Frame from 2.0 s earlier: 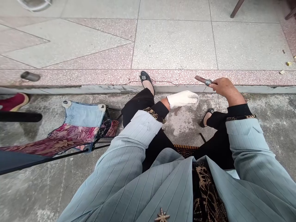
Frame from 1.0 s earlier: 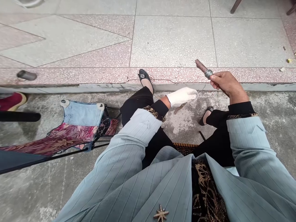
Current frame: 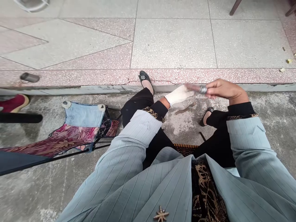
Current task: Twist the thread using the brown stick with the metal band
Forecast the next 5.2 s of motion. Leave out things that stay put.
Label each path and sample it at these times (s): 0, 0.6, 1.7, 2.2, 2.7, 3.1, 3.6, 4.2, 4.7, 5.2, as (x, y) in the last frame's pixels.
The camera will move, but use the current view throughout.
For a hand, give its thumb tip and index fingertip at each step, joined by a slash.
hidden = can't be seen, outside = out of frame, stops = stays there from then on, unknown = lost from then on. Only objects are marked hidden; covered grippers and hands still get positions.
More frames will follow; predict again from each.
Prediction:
brown stick with metal band: (202, 89) (206, 80) (204, 79) (196, 105) (199, 86) (209, 82) (200, 106) (203, 89) (194, 107) (192, 77)
left hand: (195, 93)/(194, 97) (196, 98)/(194, 102) (195, 99)/(195, 102) (190, 94)/(190, 97) (194, 93)/(193, 97) (195, 97)/(194, 100) (187, 89)/(187, 91) (193, 100)/(194, 103) (179, 90)/(179, 93) (186, 98)/(184, 102)
right hand: (204, 93)/(206, 97) (207, 84)/(211, 89) (205, 83)/(209, 88) (199, 107)/(206, 107) (201, 90)/(205, 94) (211, 86)/(213, 88) (205, 109)/(209, 110) (203, 92)/(208, 96) (201, 108)/(205, 109) (191, 79)/(195, 86)

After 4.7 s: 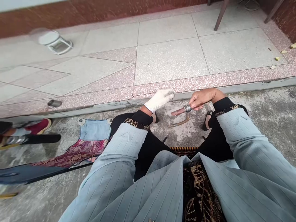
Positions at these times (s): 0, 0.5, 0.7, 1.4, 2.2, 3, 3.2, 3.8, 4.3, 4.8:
brown stick with metal band: (187, 109) (184, 84) (185, 92) (188, 79) (189, 112) (193, 90) (195, 105) (191, 84) (195, 106) (184, 93)
left hand: (174, 96)/(174, 99) (182, 103)/(181, 107) (182, 104)/(180, 107) (182, 101)/(182, 105) (180, 100)/(182, 103) (186, 108)/(185, 109) (186, 108)/(185, 109) (187, 108)/(187, 112) (186, 108)/(186, 110) (183, 101)/(183, 105)
right hand: (192, 108)/(198, 109) (183, 86)/(188, 91) (187, 94)/(191, 97) (189, 80)/(194, 86) (192, 113)/(198, 112) (194, 92)/(199, 94) (197, 107)/(202, 106) (192, 87)/(197, 92) (196, 107)/(202, 107) (186, 96)/(191, 99)

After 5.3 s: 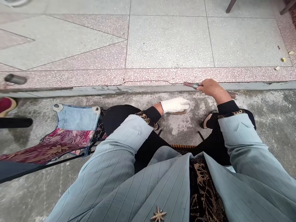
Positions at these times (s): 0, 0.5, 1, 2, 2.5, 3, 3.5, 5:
brown stick with metal band: (195, 86) (188, 106) (196, 77) (192, 83) (197, 84) (191, 109) (193, 83) (202, 75)
left hand: (190, 107)/(187, 111) (180, 95)/(180, 97) (187, 100)/(187, 103) (187, 98)/(186, 101) (189, 109)/(190, 112) (183, 95)/(185, 97) (192, 105)/(192, 109) (189, 104)/(190, 105)
right hand: (197, 89)/(201, 91) (191, 109)/(198, 110) (197, 81)/(199, 86) (194, 87)/(197, 92) (199, 88)/(203, 90) (194, 111)/(201, 109) (193, 87)/(200, 92) (200, 76)/(205, 83)

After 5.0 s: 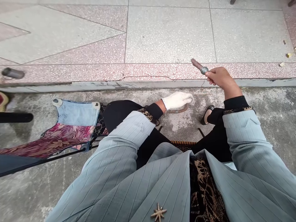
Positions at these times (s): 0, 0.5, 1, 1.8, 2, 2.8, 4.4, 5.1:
brown stick with metal band: (203, 70) (193, 99) (195, 84) (192, 105) (191, 108) (198, 87) hidden (205, 67)
left hand: (190, 100)/(191, 102) (185, 87)/(186, 91) (189, 94)/(188, 99) (187, 95)/(187, 97) (188, 95)/(187, 97) (189, 93)/(189, 95) (189, 93)/(187, 96) (192, 101)/(192, 103)
right hand: (202, 72)/(206, 79) (196, 101)/(202, 102) (197, 89)/(201, 93) (195, 108)/(202, 107) (195, 110)/(200, 109) (200, 91)/(203, 91) unknown

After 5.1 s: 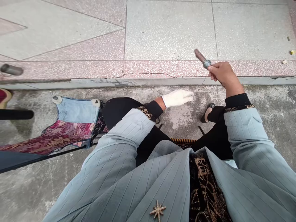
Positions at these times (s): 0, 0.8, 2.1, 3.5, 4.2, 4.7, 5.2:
brown stick with metal band: (206, 64) (201, 69) (192, 84) (199, 70) (193, 101) (206, 62) (199, 82)
left hand: (193, 98)/(192, 101) (192, 90)/(191, 96) (191, 92)/(189, 96) (193, 96)/(191, 100) (189, 91)/(188, 94) (194, 98)/(192, 101) (190, 90)/(189, 93)
right hand: (204, 67)/(208, 74) (200, 75)/(204, 82) (195, 87)/(199, 91) (199, 74)/(203, 81) (197, 103)/(203, 104) (205, 65)/(208, 74) unknown

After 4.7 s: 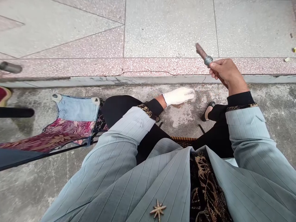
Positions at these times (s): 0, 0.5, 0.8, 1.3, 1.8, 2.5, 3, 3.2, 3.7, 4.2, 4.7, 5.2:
brown stick with metal band: (208, 60) (200, 80) (195, 92) (204, 72) (194, 99) (199, 79) (198, 78) (203, 63) (197, 97) (202, 62) (197, 94) (200, 77)
left hand: (194, 96)/(192, 99) (191, 88)/(190, 91) (189, 83)/(188, 89) (193, 93)/(192, 96) (188, 81)/(186, 86) (195, 97)/(193, 100) (192, 88)/(190, 93) (193, 96)/(192, 98) (188, 91)/(188, 92) (194, 94)/(193, 97) (190, 85)/(189, 88) (190, 85)/(189, 90)

